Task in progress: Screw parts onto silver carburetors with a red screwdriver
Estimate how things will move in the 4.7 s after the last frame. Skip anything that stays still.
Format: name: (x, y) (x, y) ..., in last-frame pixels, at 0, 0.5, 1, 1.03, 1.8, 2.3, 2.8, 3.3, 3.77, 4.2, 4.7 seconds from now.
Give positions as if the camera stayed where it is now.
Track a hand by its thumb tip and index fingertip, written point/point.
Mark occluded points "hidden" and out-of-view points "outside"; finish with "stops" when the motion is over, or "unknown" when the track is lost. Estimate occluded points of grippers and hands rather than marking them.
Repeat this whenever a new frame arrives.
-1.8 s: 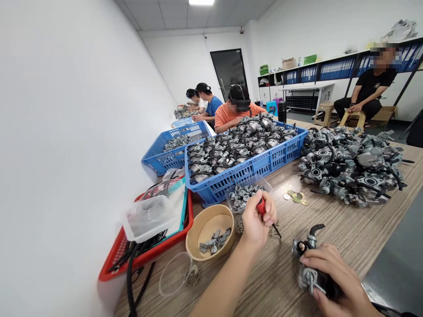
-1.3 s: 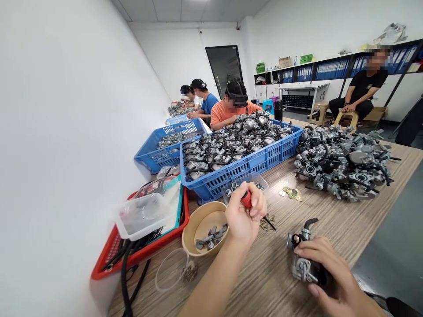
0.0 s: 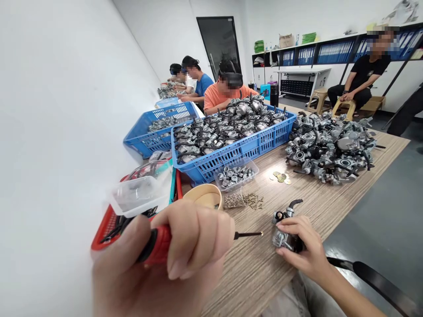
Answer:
red screwdriver with black cap: (165, 244) (206, 242) (240, 241) (240, 240) (243, 240) (240, 242) (244, 244) (245, 244) (246, 243) (248, 244) (250, 246)
small brass screw: (262, 233) (279, 235) (296, 236) (296, 236) hidden hidden hidden hidden hidden hidden hidden
right hand: (278, 250)/(279, 231) (288, 249)/(279, 229) (287, 247)/(278, 229) (286, 247)/(278, 229) (283, 244)/(279, 230) stops

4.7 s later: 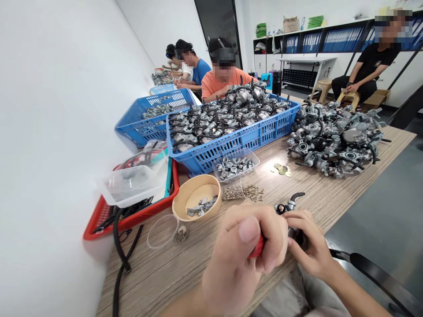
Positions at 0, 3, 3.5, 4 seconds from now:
red screwdriver with black cap: (258, 247) hidden (299, 244) hidden

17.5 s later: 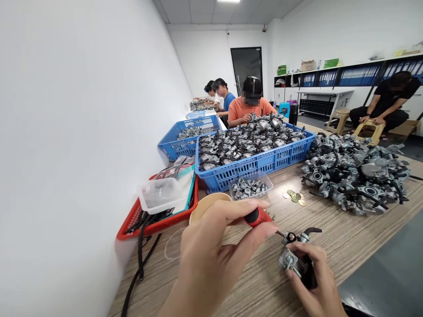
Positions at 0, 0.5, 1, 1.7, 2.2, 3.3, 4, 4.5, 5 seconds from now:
red screwdriver with black cap: (261, 219) (273, 224) (272, 223) (283, 238) (295, 255) (302, 251) (310, 261) (305, 260) (307, 260)
silver carburetor with black hose: (296, 256) (296, 256) (295, 256) (297, 259) (294, 264) (288, 258) (304, 276) (287, 260) (289, 259)
left hand: (265, 219)/(256, 211) (287, 227)/(271, 217) (289, 227)/(271, 218) (291, 244)/(295, 232) (321, 288)/(322, 255) (319, 273)/(313, 250) (302, 255)/(332, 287) (318, 283)/(327, 267) (319, 288)/(323, 265)
right hand: (291, 266)/(294, 247) (292, 265)/(293, 251) (291, 265)/(291, 251) (290, 267)/(288, 251) (291, 267)/(288, 249) (292, 269)/(288, 251) (289, 270)/(289, 254) (290, 268)/(288, 251) (290, 270)/(290, 255)

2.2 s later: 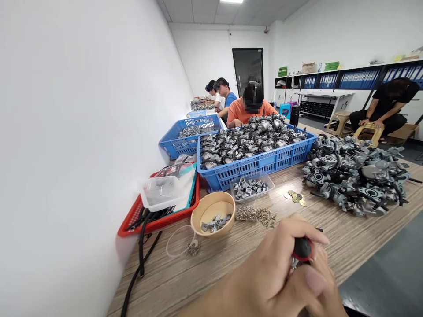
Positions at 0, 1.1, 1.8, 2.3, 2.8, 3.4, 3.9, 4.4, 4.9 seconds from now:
red screwdriver with black cap: (302, 251) (309, 247) (317, 257) (312, 256) (313, 256) (307, 244) (305, 247) (301, 239) (310, 243)
silver carburetor with black hose: (295, 263) (289, 257) (306, 275) (289, 259) (290, 259) (304, 273) (291, 254) (301, 264) (306, 271)
left hand: (329, 282)/(328, 251) (327, 267)/(319, 247) (310, 250)/(338, 282) (327, 277)/(333, 263) (327, 282)/(329, 261) (323, 262)/(315, 248) (334, 291)/(311, 244) (303, 251)/(316, 231) (328, 275)/(322, 233)

